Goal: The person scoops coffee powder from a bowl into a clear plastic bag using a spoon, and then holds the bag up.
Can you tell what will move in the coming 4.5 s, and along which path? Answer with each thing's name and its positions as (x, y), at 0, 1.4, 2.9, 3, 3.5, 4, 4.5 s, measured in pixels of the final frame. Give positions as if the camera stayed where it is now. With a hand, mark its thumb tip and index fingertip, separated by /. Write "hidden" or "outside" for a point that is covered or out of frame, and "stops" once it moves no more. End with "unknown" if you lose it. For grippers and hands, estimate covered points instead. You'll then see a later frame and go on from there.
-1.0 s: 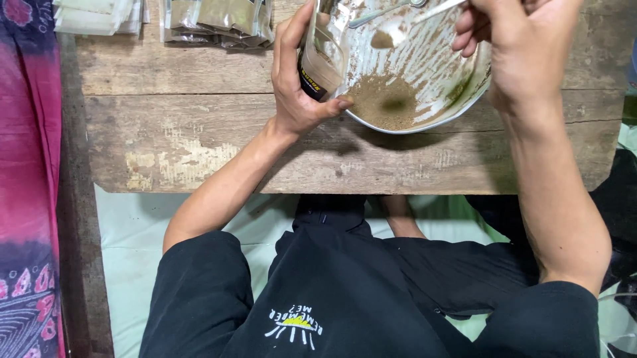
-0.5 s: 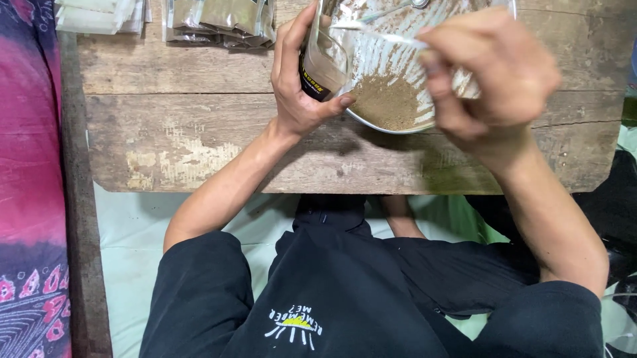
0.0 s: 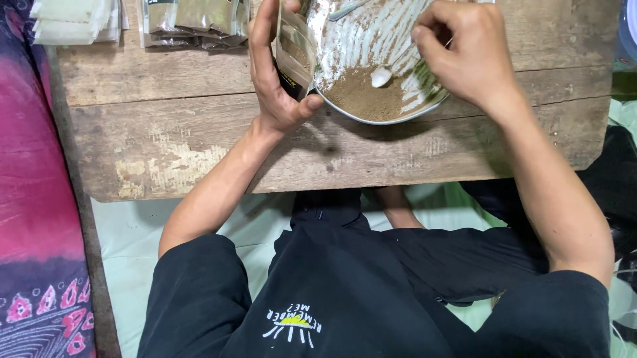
white plastic spoon: (398, 66) (382, 31) (399, 5) (391, 37) (382, 66) (381, 10) (387, 20)
left hand: (324, 102)/(273, 5) (319, 104)/(275, 4) (323, 101)/(276, 12) (321, 107)/(272, 9) (320, 101)/(274, 15) (328, 99)/(285, 18) (332, 98)/(282, 15)
right hand: (424, 28)/(418, 37) outside/(412, 10) outside/(454, 7) (430, 7)/(425, 9) (399, 34)/(397, 40) outside outside/(435, 3)

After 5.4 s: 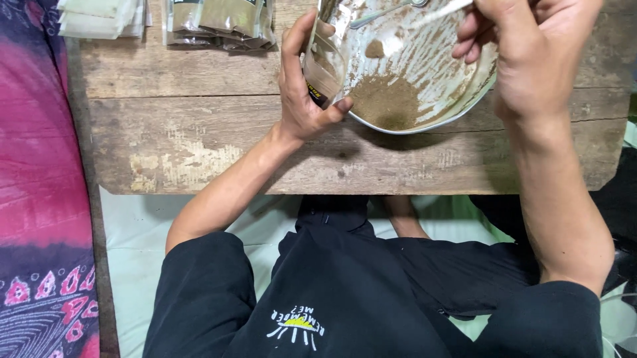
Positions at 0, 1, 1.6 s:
white plastic spoon: (414, 27) (390, 80) (407, 28)
right hand: outside (409, 55)/(405, 63) outside/(455, 6)

